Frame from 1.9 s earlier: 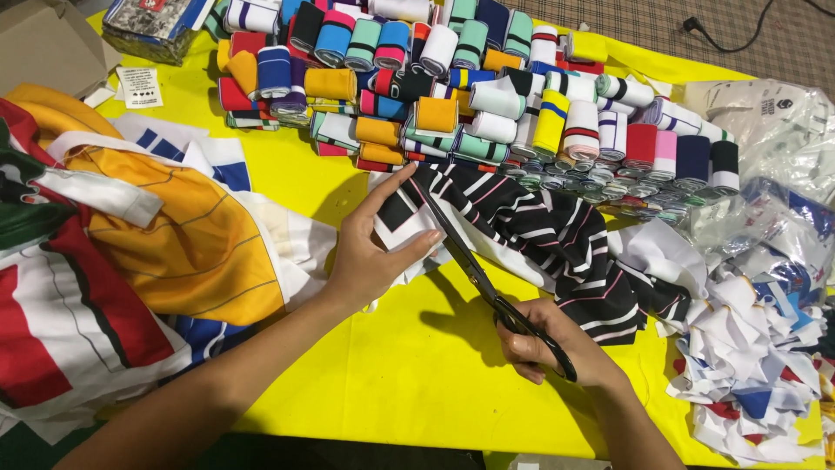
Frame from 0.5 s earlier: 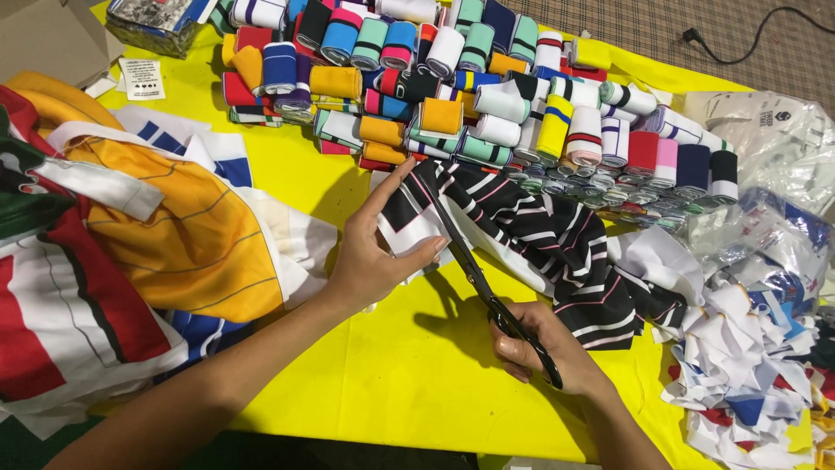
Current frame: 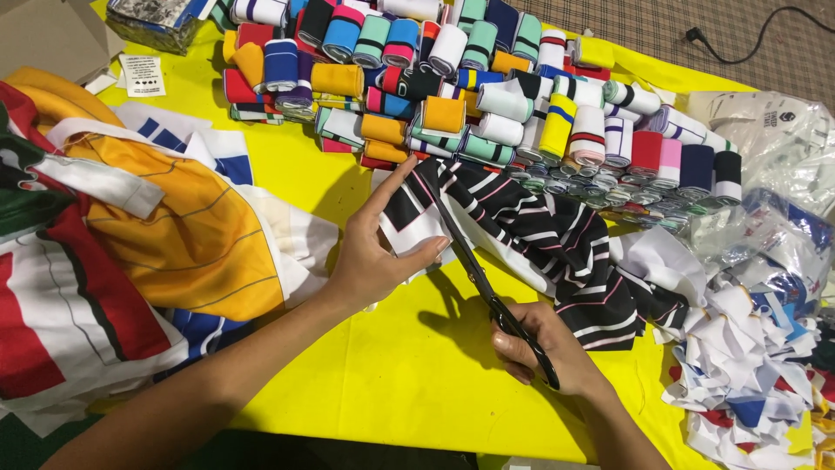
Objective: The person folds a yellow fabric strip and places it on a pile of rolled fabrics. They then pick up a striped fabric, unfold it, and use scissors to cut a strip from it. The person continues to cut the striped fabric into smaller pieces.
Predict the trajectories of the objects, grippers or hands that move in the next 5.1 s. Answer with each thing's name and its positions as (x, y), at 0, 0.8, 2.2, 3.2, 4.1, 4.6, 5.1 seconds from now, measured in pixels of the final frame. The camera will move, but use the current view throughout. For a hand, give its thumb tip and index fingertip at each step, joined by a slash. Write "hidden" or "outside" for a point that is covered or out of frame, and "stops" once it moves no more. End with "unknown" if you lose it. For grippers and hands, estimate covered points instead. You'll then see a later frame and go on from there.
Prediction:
left hand: (445, 240)/(417, 159) (446, 245)/(419, 160) (428, 220)/(416, 160) (427, 220)/(412, 158) (433, 227)/(412, 157) (432, 227)/(411, 155) (437, 240)/(408, 154)

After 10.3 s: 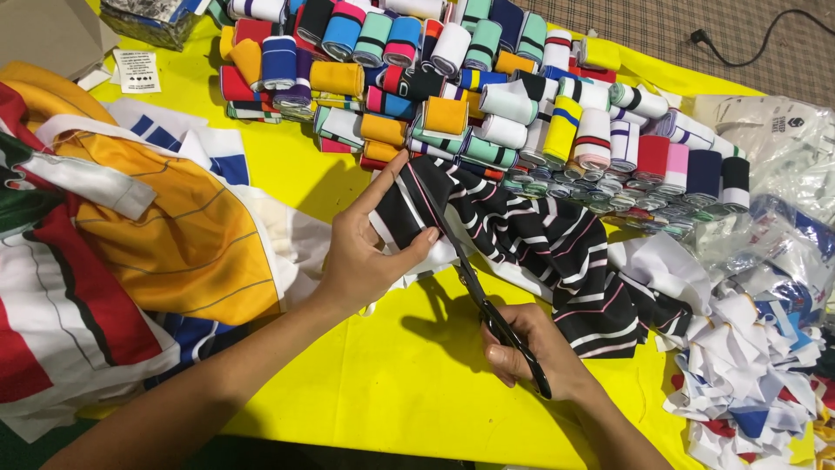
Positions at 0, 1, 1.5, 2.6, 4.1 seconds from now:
left hand: (435, 239)/(409, 156) (429, 221)/(410, 160) (436, 238)/(406, 156) (439, 240)/(407, 159) (430, 233)/(410, 160)

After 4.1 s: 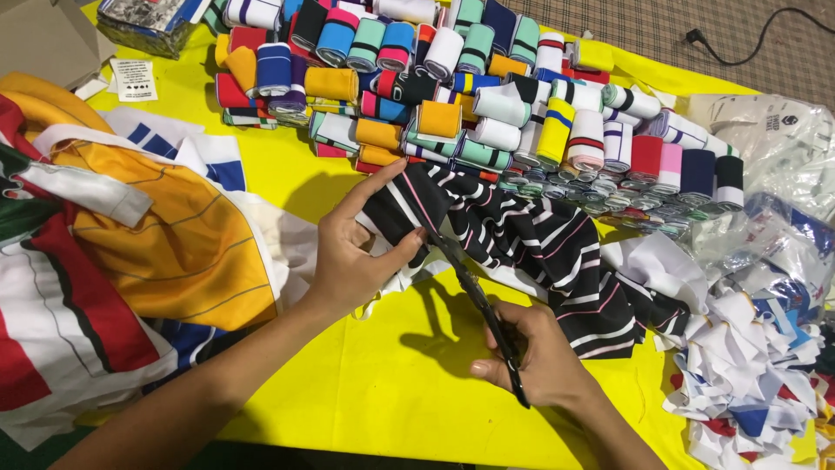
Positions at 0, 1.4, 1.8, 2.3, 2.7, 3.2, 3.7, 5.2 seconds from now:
left hand: (424, 237)/(403, 165) (425, 250)/(399, 171) (426, 251)/(401, 172) (425, 251)/(400, 173) (425, 250)/(399, 173) (424, 248)/(396, 168) (427, 250)/(387, 159) (424, 246)/(399, 165)
right hand: (470, 368)/(494, 353) (458, 351)/(504, 340) (459, 354)/(504, 342) (461, 344)/(507, 343) (462, 341)/(507, 342) (465, 337)/(509, 341) (458, 347)/(506, 345) (461, 350)/(510, 346)

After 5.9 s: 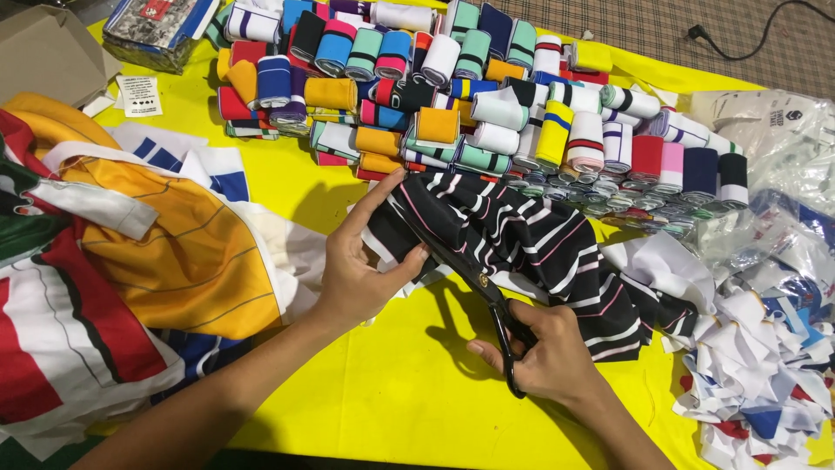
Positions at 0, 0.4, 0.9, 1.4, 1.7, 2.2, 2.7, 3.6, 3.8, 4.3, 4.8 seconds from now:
black tailor's scissors: (481, 281) (479, 280) (480, 280) (476, 272) (467, 258) (459, 254) (463, 262) stops
left hand: (429, 255)/(403, 176) (431, 257)/(401, 177) (432, 260)/(401, 174) (418, 234)/(402, 171) (414, 231)/(383, 148) (409, 235)/(375, 150) (407, 240)/(375, 162) (408, 242)/(377, 164) (408, 241)/(379, 166) (400, 231)/(376, 163) (409, 239)/(376, 162)
right hand: (468, 345)/(517, 348) (464, 349)/(513, 348) (468, 344)/(516, 349) (463, 341)/(513, 341) (459, 331)/(497, 322) (453, 325)/(489, 316) (456, 339)/(498, 321) (457, 326)/(502, 325) (459, 326)/(503, 325) (459, 323)/(504, 324) (452, 340)/(502, 328)

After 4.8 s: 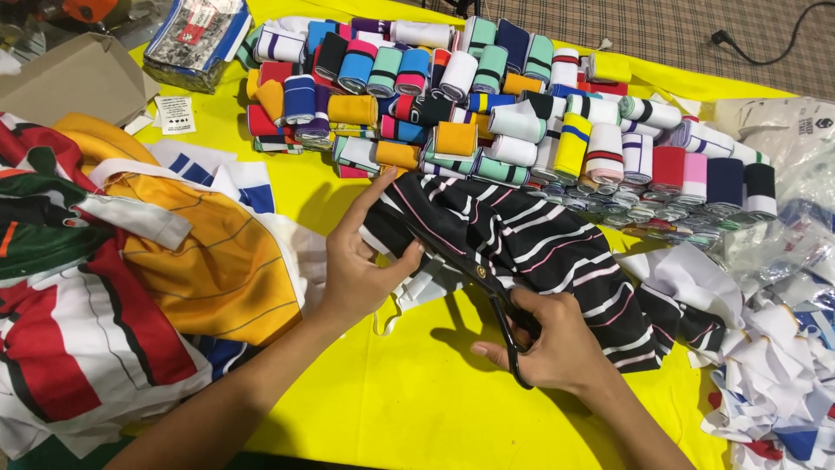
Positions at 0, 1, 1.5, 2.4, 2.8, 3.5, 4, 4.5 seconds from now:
right hand: (470, 349)/(520, 338) (473, 338)/(519, 336) (476, 334)/(520, 337) (470, 346)/(522, 341) (470, 339)/(520, 339) (475, 328)/(522, 334) (469, 344)/(518, 338) (471, 335)/(515, 338)

